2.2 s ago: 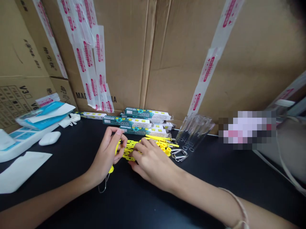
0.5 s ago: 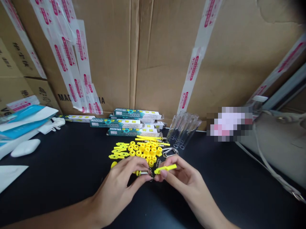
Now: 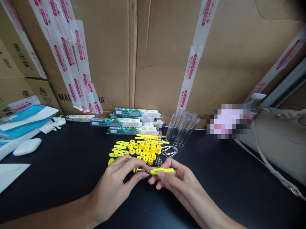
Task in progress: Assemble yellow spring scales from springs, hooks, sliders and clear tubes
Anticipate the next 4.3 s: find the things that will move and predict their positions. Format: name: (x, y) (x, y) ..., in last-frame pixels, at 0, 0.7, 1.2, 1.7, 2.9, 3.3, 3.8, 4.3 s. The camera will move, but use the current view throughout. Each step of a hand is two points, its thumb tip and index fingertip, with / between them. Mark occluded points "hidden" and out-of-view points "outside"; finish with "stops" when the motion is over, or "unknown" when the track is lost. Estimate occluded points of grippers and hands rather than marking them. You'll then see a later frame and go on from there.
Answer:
yellow scale rod with spring, cap and hook: (134, 170) (133, 170) (131, 171) (131, 172) (129, 176) (129, 176) (130, 177) (131, 178)
flat yellow slotted slider: (162, 171) (161, 168) (164, 172) (163, 173) (159, 174) (159, 175) (157, 183) (156, 182)
left hand: (144, 171)/(148, 170) (143, 171)/(145, 173) (145, 173)/(143, 172) (144, 173)/(143, 171) (143, 175)/(143, 175) (144, 175)/(143, 175) (139, 175)/(143, 176) (140, 175)/(143, 176)
right hand: (159, 171)/(163, 175) (158, 168)/(159, 165) (158, 175)/(167, 178) (158, 176)/(163, 176) (152, 175)/(148, 173) (153, 175)/(150, 176) (149, 179)/(155, 185) (149, 179)/(157, 187)

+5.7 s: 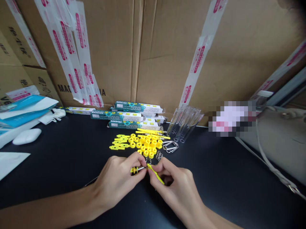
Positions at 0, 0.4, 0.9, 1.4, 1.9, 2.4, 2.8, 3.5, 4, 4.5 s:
yellow scale rod with spring, cap and hook: (132, 170) (132, 171) (133, 170) (136, 170) (135, 173) (106, 167) (141, 170) (149, 162) (150, 161) (146, 166)
flat yellow slotted slider: (156, 174) (155, 173) (153, 173) (149, 170) (157, 167) (156, 169) (163, 164) (179, 148) (185, 145) (171, 159)
left hand: (140, 168)/(143, 167) (140, 168)/(143, 167) (141, 168)/(142, 167) (139, 167)/(137, 172) (143, 169)/(142, 174) (139, 166)/(139, 175) (150, 174)/(152, 167) (139, 168)/(149, 158) (146, 169)/(149, 159) (139, 167)/(149, 159)
right hand: (150, 170)/(157, 180) (148, 171)/(156, 180) (147, 170)/(154, 177) (144, 170)/(153, 176) (151, 165)/(151, 171) (151, 170)/(148, 168) (159, 166)/(156, 162) (179, 146)/(174, 143) (186, 141)/(179, 140) (166, 160)/(165, 157)

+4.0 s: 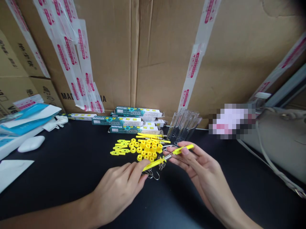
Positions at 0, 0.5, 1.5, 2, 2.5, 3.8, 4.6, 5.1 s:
yellow scale rod with spring, cap and hook: (149, 166) (146, 171) (100, 174) (103, 172) (104, 172) (103, 176) stops
flat yellow slotted slider: (183, 149) (169, 165) (147, 170) (148, 172) (147, 172) (150, 175) stops
small metal clip: hidden hidden (161, 168) (161, 166) (160, 165) (153, 176) (152, 174) (152, 173)
left hand: (146, 174)/(149, 164) (139, 173)/(149, 165) (142, 173)/(147, 171) (148, 173)/(149, 174) (147, 170)/(149, 175) (149, 179)/(154, 177) (150, 177)/(151, 174) (149, 177)/(154, 172)
right hand: (184, 146)/(177, 145) (165, 165)/(164, 162) (170, 169)/(165, 163) (164, 167)/(162, 166) (164, 163)/(162, 163) (155, 177)/(151, 178) (156, 176)/(154, 174) (175, 159)/(177, 155)

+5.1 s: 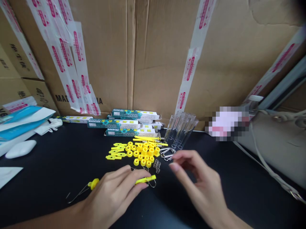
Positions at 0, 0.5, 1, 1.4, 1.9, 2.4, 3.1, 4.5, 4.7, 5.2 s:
yellow scale rod with spring, cap and hook: (95, 184) (95, 186) (94, 186) (94, 184) (94, 185) (96, 187) (96, 187) (135, 179) (143, 173) (143, 176)
flat yellow slotted slider: (145, 180) (146, 182) (146, 182) (144, 175) (143, 175) (145, 169) (147, 169) (164, 168) (178, 158) (175, 158)
clear plastic tube: (189, 132) (189, 132) (194, 131) (193, 146) (177, 156) (171, 160) (169, 163) (175, 165) (187, 156) (182, 155)
left hand: (145, 184)/(150, 178) (145, 186)/(152, 179) (145, 184)/(150, 179) (144, 178)/(146, 171) (141, 176)/(142, 169) (139, 179)/(140, 164) (131, 172)/(140, 164) (146, 184)/(143, 161) (142, 179)/(140, 163) (144, 182)/(144, 171)
right hand: (172, 164)/(174, 159) (184, 137)/(190, 134) (188, 135)/(193, 138) (187, 148)/(184, 149) (168, 163)/(165, 161) (162, 166)/(158, 161) (160, 168)/(157, 162) (152, 177)/(161, 165) (164, 166)/(170, 157) (164, 167)/(168, 157)

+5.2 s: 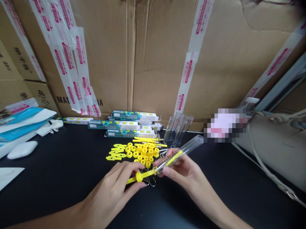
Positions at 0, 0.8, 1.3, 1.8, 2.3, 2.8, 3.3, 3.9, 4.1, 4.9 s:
yellow scale rod with spring, cap and hook: (142, 176) (152, 171) (154, 173) (154, 173) (155, 175) (155, 176) (154, 178) (156, 179) (156, 179) (155, 182)
flat yellow slotted slider: (174, 158) (182, 150) (183, 148) (183, 149) (182, 145) (182, 146) (182, 147) (188, 149) (186, 147) (180, 147)
clear plastic tube: (179, 155) (188, 145) (187, 145) (186, 146) (168, 164) (167, 164) (167, 167) (170, 169) (169, 168) (165, 170)
left hand: (143, 181)/(144, 171) (141, 184)/(144, 173) (139, 184)/(145, 182) (136, 182)/(141, 185) (138, 186)/(141, 186) (137, 187)/(141, 182) (137, 186)/(136, 190) (140, 185)/(137, 189) (142, 188)/(141, 186) (138, 192)/(155, 174)
right hand: (163, 167)/(166, 158) (172, 154)/(175, 148) (173, 153)/(175, 147) (170, 158)/(172, 150) (152, 183)/(156, 168) (148, 188)/(152, 167) (145, 191)/(148, 176) (148, 190)/(150, 178) (150, 189)/(151, 176) (152, 186)/(146, 178)

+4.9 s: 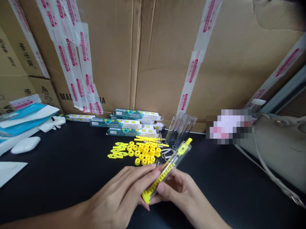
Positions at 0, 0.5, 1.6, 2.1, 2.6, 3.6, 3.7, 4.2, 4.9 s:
yellow scale rod with spring, cap and hook: (158, 181) (155, 181) (159, 182) (154, 179) (146, 164) (150, 166) (150, 166) (129, 182) (122, 180)
flat yellow slotted slider: (184, 147) (183, 149) (182, 152) (189, 159) (183, 162) (188, 159) (187, 160) (167, 168) (152, 170)
clear plastic tube: (168, 170) (167, 171) (168, 172) (172, 168) (164, 163) (167, 163) (166, 163) (162, 171) (155, 170)
left hand: (140, 191)/(158, 174) (134, 190)/(155, 172) (145, 201)/(154, 185) (140, 188)/(155, 174) (122, 170)/(142, 160) (122, 177)/(142, 168) (123, 178)/(143, 167) (124, 179)/(146, 166) (138, 178)/(142, 167)
right hand: (155, 186)/(148, 177) (148, 187)/(148, 183) (147, 200)/(149, 190) (155, 184)/(152, 169) (184, 156)/(178, 153) (194, 155)/(185, 153) (191, 156)/(183, 155) (176, 160)/(169, 158) (175, 160)/(167, 158)

